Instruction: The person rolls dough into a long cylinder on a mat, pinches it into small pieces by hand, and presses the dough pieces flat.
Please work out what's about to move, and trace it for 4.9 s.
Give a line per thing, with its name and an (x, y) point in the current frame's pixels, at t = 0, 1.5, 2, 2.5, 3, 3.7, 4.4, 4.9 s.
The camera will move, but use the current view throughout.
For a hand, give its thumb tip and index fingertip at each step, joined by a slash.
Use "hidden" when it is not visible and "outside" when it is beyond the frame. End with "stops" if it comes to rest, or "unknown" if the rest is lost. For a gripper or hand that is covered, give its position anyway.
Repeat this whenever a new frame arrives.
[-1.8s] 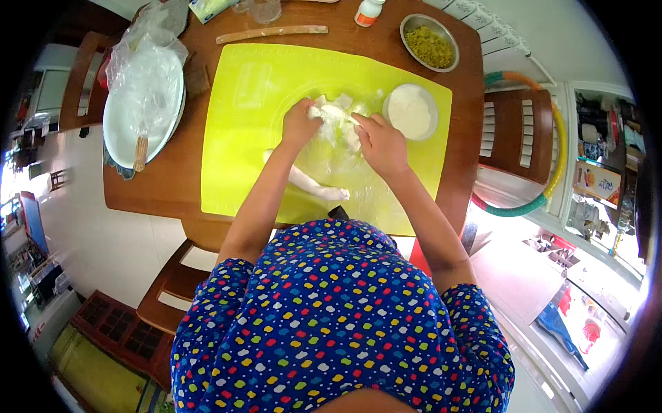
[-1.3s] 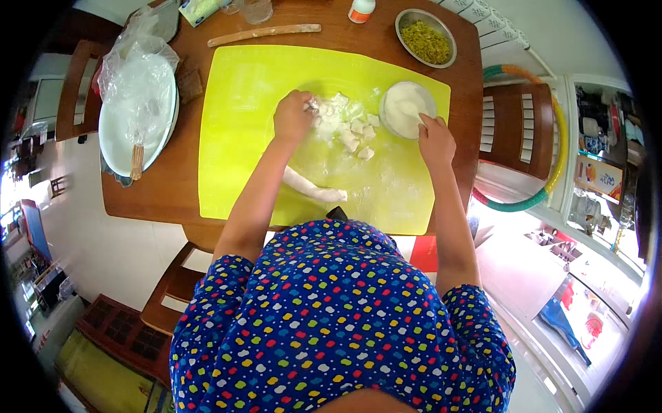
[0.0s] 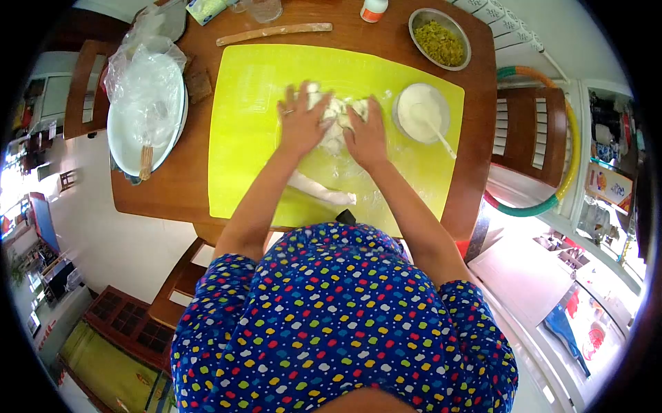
long white dough roll: (316, 190) (333, 164) (335, 157) (306, 174) (291, 175) (280, 176) (277, 176) (275, 173)
left hand: (325, 121)/(328, 95) (308, 170)/(301, 140) (315, 151)/(306, 124) (257, 173)/(265, 158) (355, 174)/(352, 167) (335, 176)/(328, 171) (340, 164)/(336, 159) (332, 162)/(327, 145)
right hand: (350, 131)/(351, 109) (354, 172)/(366, 143) (360, 160)/(373, 134) (362, 183)/(362, 167) (341, 179)/(349, 164) (323, 143)/(329, 140) (317, 164)/(326, 156) (326, 152)/(330, 137)

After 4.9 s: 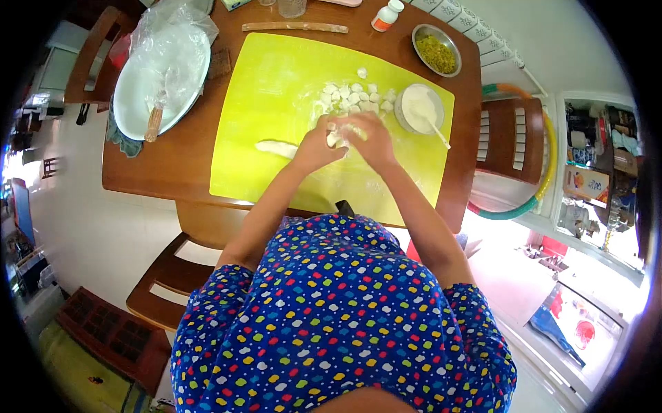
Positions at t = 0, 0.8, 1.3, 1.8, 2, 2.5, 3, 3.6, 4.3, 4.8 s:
long white dough roll: (290, 151) (294, 151) (298, 151) (299, 153) (300, 151) (338, 143) (308, 153) (323, 158) (320, 151) (321, 142)
left hand: (345, 145)/(341, 130) (350, 152)/(344, 144) (354, 146)/(347, 141) (356, 145)/(351, 129) (358, 147)/(350, 142) (354, 153)/(347, 146) (357, 151)/(352, 146) (341, 155)/(332, 137) (338, 158)/(329, 152) (330, 153)/(325, 150)
right hand: (343, 133)/(346, 121) (355, 134)/(358, 126) (341, 135)/(347, 131) (345, 139)/(349, 131) (347, 136)/(352, 130) (357, 128)/(362, 125) (343, 138)/(350, 133) (325, 147)/(326, 141) (328, 130)/(331, 125) (311, 144)/(320, 138)

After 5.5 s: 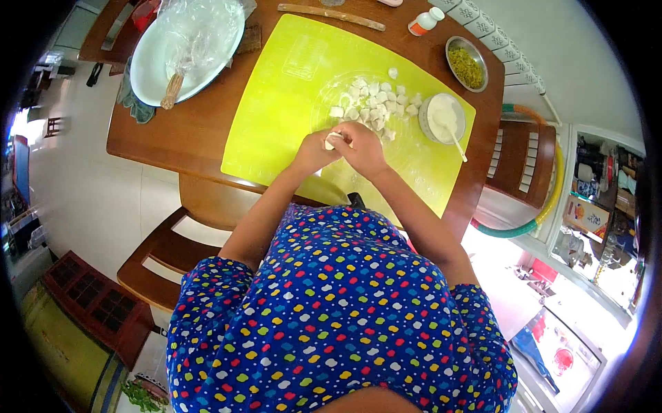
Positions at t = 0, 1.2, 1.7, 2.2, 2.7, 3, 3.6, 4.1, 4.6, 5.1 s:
long white dough roll: (331, 142) hidden (339, 135) (339, 132) (339, 129) (344, 134) (341, 141) (354, 141) (357, 111) (395, 138)
left hand: (345, 149)/(341, 136) (346, 153)/(340, 148) (349, 148)/(343, 123) (351, 157)/(345, 154) (350, 141)/(343, 118) (346, 147)/(339, 142) (351, 150)/(341, 121) (358, 152)/(350, 147) (376, 109)/(379, 107) (378, 120)/(396, 123)
right hand: (329, 142)/(335, 136) (329, 144)/(337, 138) (335, 139)/(337, 131) (333, 147)/(339, 141) (330, 134)/(336, 128) (333, 135)/(344, 130) (346, 137)/(350, 127) (342, 143)/(351, 136) (385, 98)/(380, 87) (405, 105)/(412, 89)

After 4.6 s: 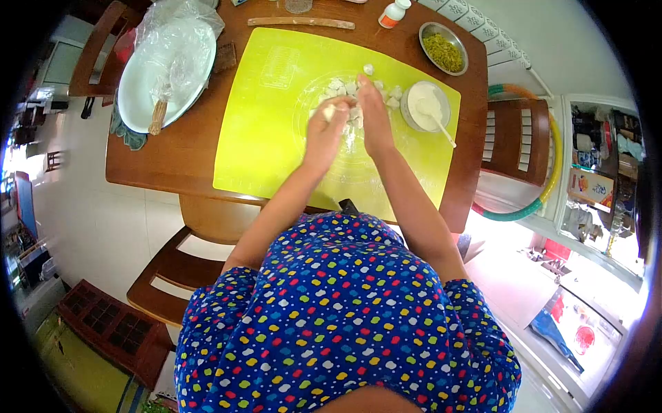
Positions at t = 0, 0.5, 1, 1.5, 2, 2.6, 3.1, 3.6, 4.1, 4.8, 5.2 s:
long white dough roll: (329, 112) (375, 133) (350, 123) (361, 127) (373, 131) (366, 150) hidden hidden hidden hidden hidden
pile of small dough pieces: (352, 100) (351, 102) (355, 101) (355, 101) (355, 101) (355, 101) (358, 108) (358, 112) (363, 125) (360, 120) (350, 120)
left hand: (346, 107)/(352, 104) (354, 117)/(374, 118) (334, 108)/(353, 108) (352, 99)/(374, 101) (372, 143)/(373, 123) (370, 161)/(372, 158) (346, 126)/(341, 98) (356, 113)/(350, 88) (351, 128)/(347, 101) (337, 148)/(342, 124) (352, 109)/(356, 87)
right hand: (356, 94)/(352, 84) (382, 98)/(386, 81) (407, 101)/(408, 92) (356, 120)/(366, 95) (372, 131)/(373, 122) (370, 135)/(373, 134) (363, 88)/(372, 69) (361, 112)/(369, 93) (413, 106)/(415, 96) (359, 164)/(356, 139) (346, 143)/(352, 114)

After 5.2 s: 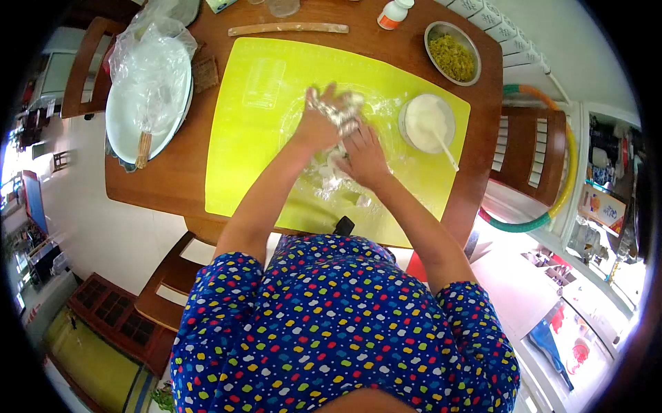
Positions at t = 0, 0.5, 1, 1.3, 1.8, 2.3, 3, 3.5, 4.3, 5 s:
pile of small dough pieces: (339, 139) (337, 155) (347, 152) (346, 139) (340, 144) (337, 152) (345, 156) (347, 160) (339, 159) (332, 154)
left hand: (345, 123)/(348, 99) (342, 151)/(341, 145) (349, 169)/(346, 133) (334, 130)/(330, 98) (327, 159)/(328, 129) (324, 152)/(316, 124) (328, 146)/(328, 136) (351, 125)/(352, 112) (344, 120)/(342, 113) (330, 164)/(332, 141)
right hand: (339, 161)/(346, 129) (355, 133)/(353, 112) (348, 160)/(353, 133) (353, 168)/(361, 133) (361, 156)/(368, 129) (364, 139)/(359, 128) (366, 123)/(361, 115) (380, 106)/(375, 95) (352, 126)/(350, 111) (356, 146)/(354, 126)

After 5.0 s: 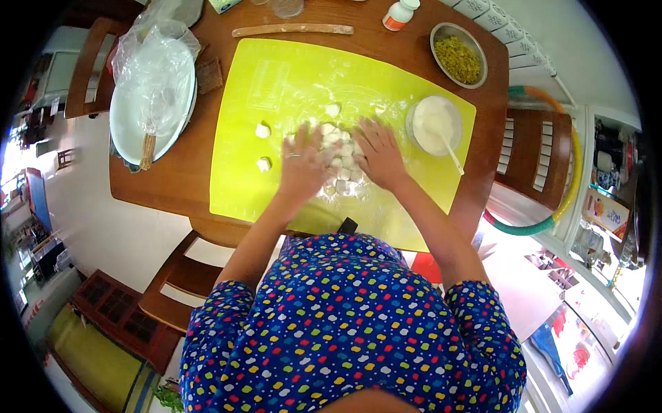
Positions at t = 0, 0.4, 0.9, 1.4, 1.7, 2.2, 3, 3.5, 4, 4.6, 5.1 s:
pile of small dough pieces: (337, 155) (333, 153) (329, 157) (343, 152) (340, 129) (337, 128) (338, 150) (337, 141) (333, 113) (351, 125) (351, 125)
left hand: (336, 165)/(337, 141) (321, 136)/(314, 125) (308, 125)/(304, 116) (336, 196)/(345, 172) (338, 153)/(339, 129) (323, 139)/(316, 111) (333, 172)/(335, 147) (355, 201)/(356, 171) (334, 138)/(323, 109) (303, 170)/(279, 141) (334, 166)/(335, 145)
right hand: (362, 147)/(359, 127) (345, 138)/(343, 121) (329, 121)/(317, 109) (360, 177)/(355, 154) (352, 161)/(350, 140) (350, 160)/(350, 137) (365, 168)/(364, 141) (378, 174)/(375, 152) (359, 165)/(360, 139) (383, 177)/(397, 156) (389, 190)/(392, 176)

